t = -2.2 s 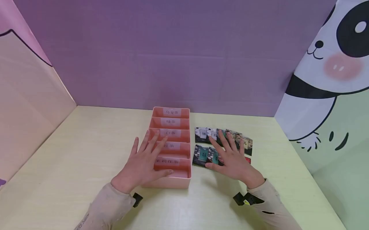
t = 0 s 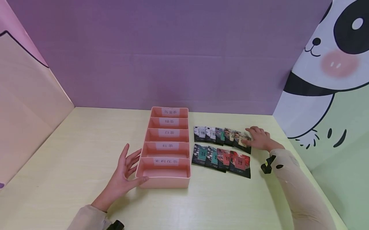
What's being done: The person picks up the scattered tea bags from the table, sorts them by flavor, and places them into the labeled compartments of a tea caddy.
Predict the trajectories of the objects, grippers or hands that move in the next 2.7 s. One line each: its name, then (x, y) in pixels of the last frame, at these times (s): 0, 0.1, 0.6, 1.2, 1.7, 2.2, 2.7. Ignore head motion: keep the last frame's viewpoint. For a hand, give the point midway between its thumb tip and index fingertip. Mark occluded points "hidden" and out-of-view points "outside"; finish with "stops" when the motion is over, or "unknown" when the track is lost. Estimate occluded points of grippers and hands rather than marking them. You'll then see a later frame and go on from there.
yellow and black tea bag: (242, 142) (242, 142) (243, 143) (244, 143) (246, 143) (246, 139) (241, 128)
right hand: (237, 134) (237, 136) (237, 138) (241, 137) (245, 136) (245, 132) (241, 121)

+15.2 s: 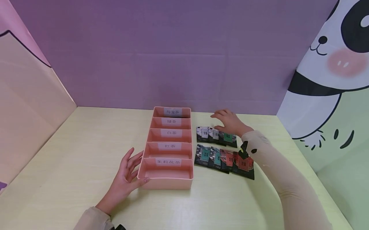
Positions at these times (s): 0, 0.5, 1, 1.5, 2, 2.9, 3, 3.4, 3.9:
green and black tea bag: (228, 139) (228, 139) (228, 139) (228, 138) (228, 137) (228, 137) (228, 137) (226, 134) (216, 126)
right hand: (207, 122) (217, 126) (221, 130) (221, 134) (221, 132) (226, 130) (226, 129) (225, 125) (216, 117)

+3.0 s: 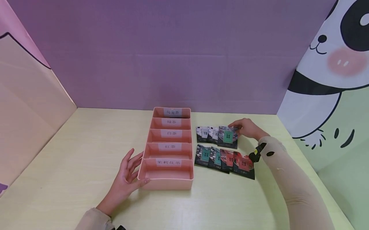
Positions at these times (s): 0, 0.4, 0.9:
green and black tea bag: (228, 137) (226, 134) (216, 126)
right hand: (226, 129) (225, 125) (216, 117)

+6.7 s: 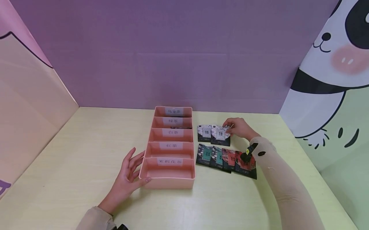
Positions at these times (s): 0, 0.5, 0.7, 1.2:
white and black tea bag: (220, 135) (220, 129) (217, 127) (207, 122)
right hand: (218, 129) (219, 122) (217, 120) (209, 116)

